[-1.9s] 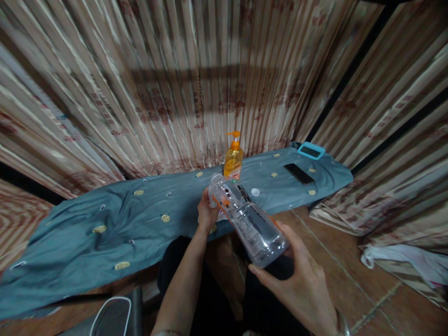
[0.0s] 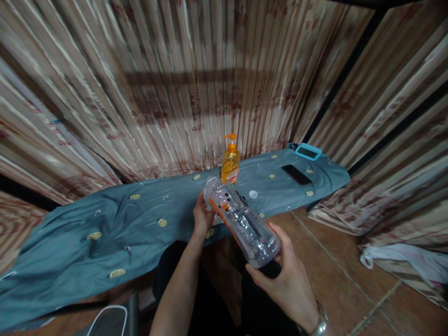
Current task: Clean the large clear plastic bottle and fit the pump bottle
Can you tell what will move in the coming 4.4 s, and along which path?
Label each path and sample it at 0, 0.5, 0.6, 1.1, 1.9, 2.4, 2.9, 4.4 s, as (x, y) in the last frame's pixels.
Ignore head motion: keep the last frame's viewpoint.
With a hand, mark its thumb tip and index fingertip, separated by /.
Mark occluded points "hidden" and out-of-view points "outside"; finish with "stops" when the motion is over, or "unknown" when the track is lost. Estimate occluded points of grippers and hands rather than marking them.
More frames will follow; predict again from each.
large clear plastic bottle with orange label: (244, 223) (242, 224) (242, 223) (243, 221) (250, 220) (256, 216) stops
right hand: (253, 260)/(270, 223) (251, 264)/(261, 229) (255, 262)/(260, 231) (265, 252)/(259, 240) (273, 247)/(268, 230) (281, 240)/(274, 224) (287, 243)/(278, 224) (281, 245)/(278, 222)

